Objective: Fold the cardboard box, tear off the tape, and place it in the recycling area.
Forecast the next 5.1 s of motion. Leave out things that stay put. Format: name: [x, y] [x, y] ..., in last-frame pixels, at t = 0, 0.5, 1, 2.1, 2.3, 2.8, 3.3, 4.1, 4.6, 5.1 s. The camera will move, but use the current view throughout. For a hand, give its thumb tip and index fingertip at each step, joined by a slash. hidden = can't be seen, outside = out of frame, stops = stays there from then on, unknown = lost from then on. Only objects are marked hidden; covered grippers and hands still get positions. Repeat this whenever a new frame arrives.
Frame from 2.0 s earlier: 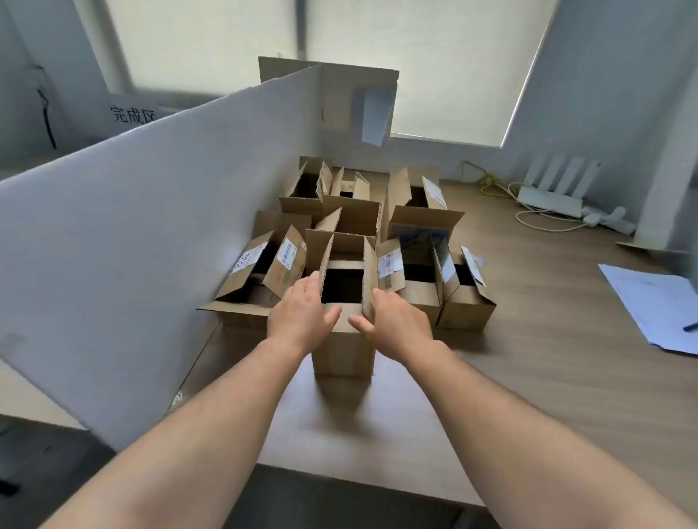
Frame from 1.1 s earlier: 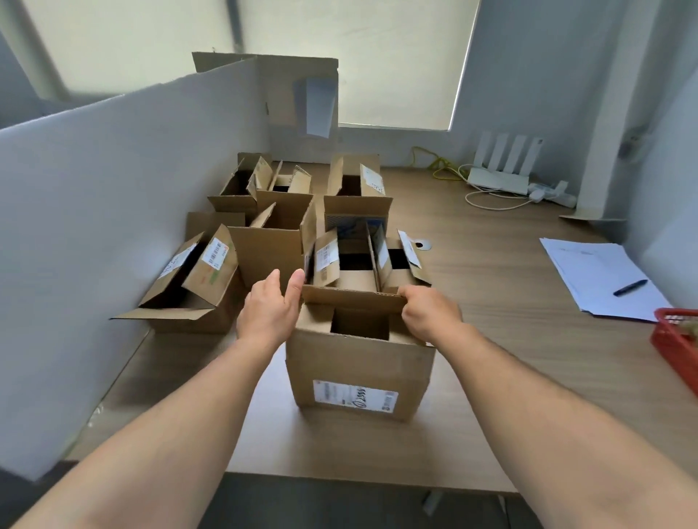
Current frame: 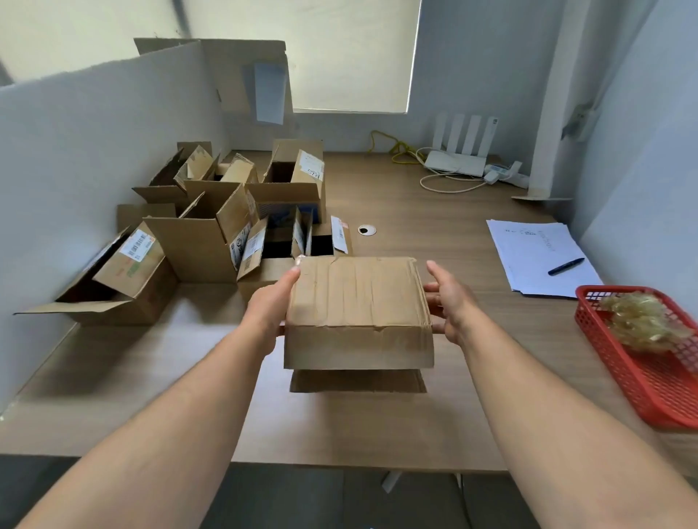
brown cardboard box with shipping label: [358, 319] [347, 304] [322, 304] [353, 319] [349, 318] [352, 316] [350, 318] [351, 315] stops
strip of clear packing tape: hidden [345, 286] [326, 293] [390, 292] [390, 292] [390, 292] [392, 288] [393, 283] [404, 279] [392, 284]
left hand: [299, 262]/[299, 288] [298, 280]/[294, 279] [279, 272]/[291, 254] [382, 291]/[383, 267] [380, 294]/[378, 267] [383, 289]/[382, 264] [378, 293]/[378, 266] [382, 286]/[379, 262] [384, 275]/[378, 254] [373, 299]/[371, 255]
right hand: [423, 264]/[414, 288] [403, 279]/[410, 287] [384, 323]/[374, 328] [413, 281]/[402, 258] [405, 269]/[397, 253] [409, 255]/[398, 265] [402, 264]/[402, 271] [408, 259]/[415, 259] [426, 279]/[429, 279] [388, 312]/[409, 291]

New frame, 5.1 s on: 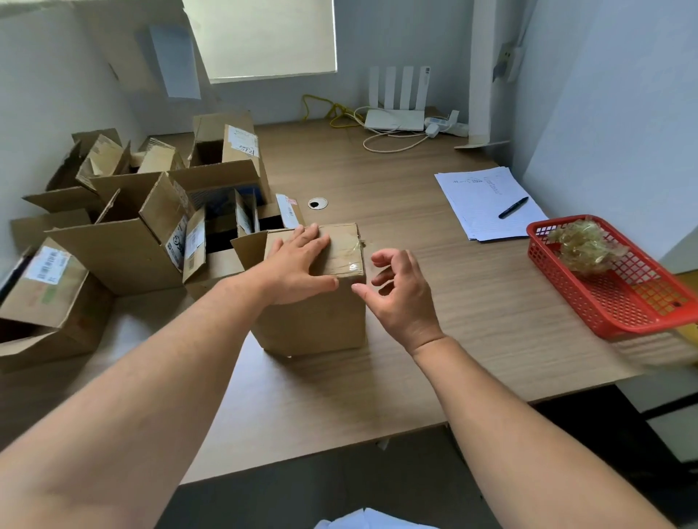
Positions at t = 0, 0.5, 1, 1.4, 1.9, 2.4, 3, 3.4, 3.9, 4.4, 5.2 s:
brown cardboard box with shipping label: [312, 294] [311, 296] [311, 295] [309, 297] [311, 297] [309, 298] [304, 294] [337, 289] [340, 301] [350, 296] [350, 299]
strip of clear packing tape: [354, 255] [359, 260] [363, 265] [353, 259] [356, 254] [362, 239] [353, 243] [285, 254] [288, 293] [315, 278] [328, 271]
left hand: [337, 276]/[327, 228] [340, 276]/[328, 230] [340, 277]/[328, 231] [338, 278]/[327, 231] [340, 284]/[328, 237] [339, 283]/[327, 242] [335, 294]/[313, 235] [316, 298]/[258, 241] [300, 316]/[262, 263] [304, 300]/[283, 259] [304, 292]/[295, 263]
right hand: [355, 285]/[373, 260] [369, 279]/[372, 275] [367, 285]/[369, 292] [366, 261]/[369, 265] [365, 258]/[368, 261] [372, 229]/[368, 233] [359, 241]/[358, 245] [285, 245]/[282, 251] [294, 281]/[292, 285] [335, 268]/[335, 269] [338, 262]/[336, 259]

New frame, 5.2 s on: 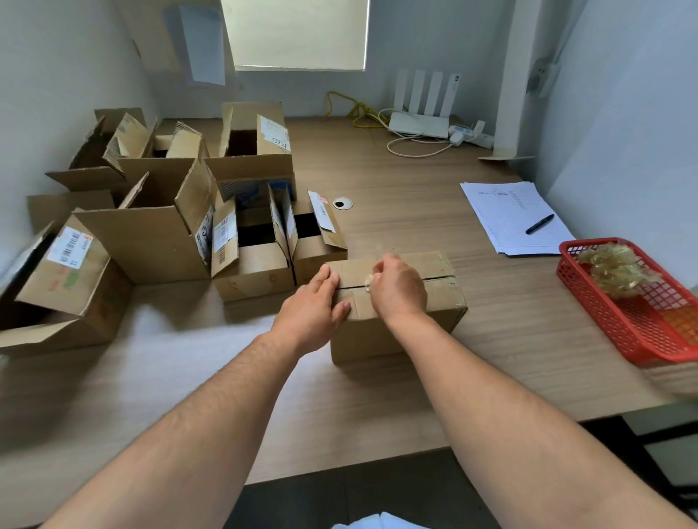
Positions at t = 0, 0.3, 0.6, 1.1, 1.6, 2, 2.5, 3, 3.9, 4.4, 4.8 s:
brown cardboard box with shipping label: [393, 308] [391, 308] [388, 306] [393, 305] [404, 306] [406, 307] [425, 303] [421, 301] [428, 304] [447, 309] [446, 298]
strip of clear packing tape: [372, 277] [376, 276] [373, 273] [385, 265] [415, 270] [423, 270] [445, 262] [454, 260] [481, 268] [498, 272] [496, 247]
left hand: [347, 298]/[335, 266] [348, 296]/[337, 277] [356, 300]/[340, 272] [390, 318]/[353, 266] [412, 315]/[373, 252] [433, 316]/[381, 262] [449, 313]/[401, 251] [466, 309]/[424, 246] [474, 318]/[435, 251] [498, 314]/[462, 251] [496, 287]/[448, 241]
right hand: [384, 269]/[380, 266] [392, 269]/[390, 271] [367, 281]/[375, 265] [380, 270]/[398, 263] [430, 262]/[434, 256] [418, 268]/[431, 257] [461, 252]/[452, 252] [467, 255]/[457, 257] [496, 261]/[488, 263] [504, 257]/[503, 275] [508, 278]/[511, 264]

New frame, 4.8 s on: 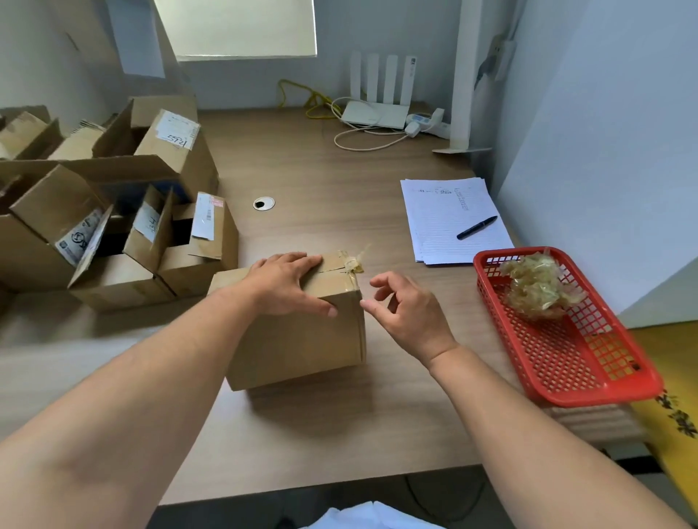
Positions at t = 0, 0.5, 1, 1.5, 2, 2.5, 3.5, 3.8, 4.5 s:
brown cardboard box with shipping label: [292, 322] [293, 319] [295, 321] [294, 322] [291, 333] [293, 338] [271, 325] stops
strip of clear packing tape: [353, 264] [351, 259] [350, 257] [351, 260] [362, 282] [359, 291] [357, 318] [358, 316] [358, 312]
left hand: [338, 312]/[320, 253] [336, 304]/[320, 250] [338, 297]/[316, 250] [338, 301]/[318, 249] [346, 344]/[325, 268] [341, 352]/[307, 263] [307, 374]/[298, 282] [307, 372]/[300, 279] [310, 367]/[300, 276]
right hand: [362, 300]/[372, 284] [365, 282]/[367, 282] [364, 276]/[366, 273] [367, 257]/[373, 265] [383, 266]/[372, 269] [361, 284]/[368, 294] [351, 279]/[350, 278] [356, 283]/[357, 283] [355, 276]/[357, 282]

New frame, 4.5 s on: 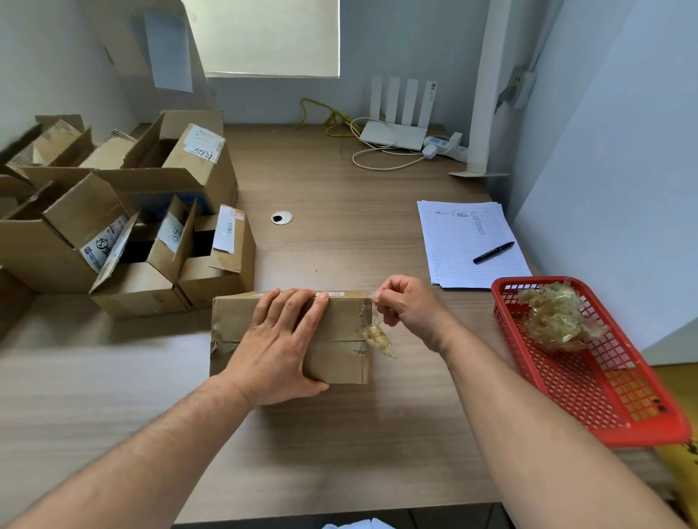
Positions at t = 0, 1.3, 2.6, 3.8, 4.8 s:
brown cardboard box with shipping label: [291, 338] [301, 346] [302, 351] [395, 342] [392, 346]
strip of clear packing tape: [377, 335] [374, 304] [384, 314] [546, 307] hidden
left hand: [327, 389]/[321, 295] [342, 361]/[326, 277] [349, 360]/[326, 281] [443, 350]/[404, 286] [448, 352]/[405, 282]
right hand: [375, 299]/[379, 305] [385, 293]/[389, 294] [377, 316]/[377, 326] [568, 296]/[559, 292] [437, 292]/[439, 289]

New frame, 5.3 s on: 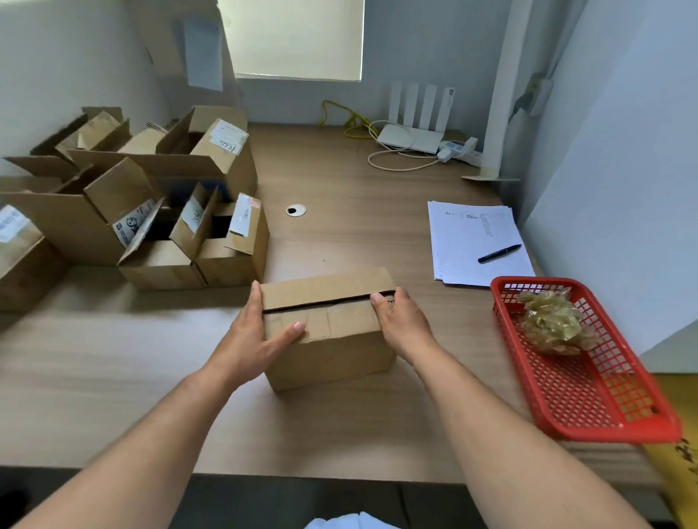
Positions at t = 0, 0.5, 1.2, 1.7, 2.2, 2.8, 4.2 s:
brown cardboard box with shipping label: [329, 327] [252, 331] [247, 334] [248, 334] [250, 338] [250, 341] [261, 340]
left hand: [303, 323]/[255, 278] [217, 324]/[186, 276] [171, 280]/[196, 310] [200, 361]/[178, 296] [207, 340]/[184, 289] [166, 307]/[177, 319] [212, 326]/[209, 320]
right hand: [374, 293]/[389, 297] [293, 310]/[323, 275] [312, 278]/[317, 290] [310, 274]/[313, 286] [285, 317]/[320, 308] [341, 297]/[332, 306] [326, 317]/[329, 301]

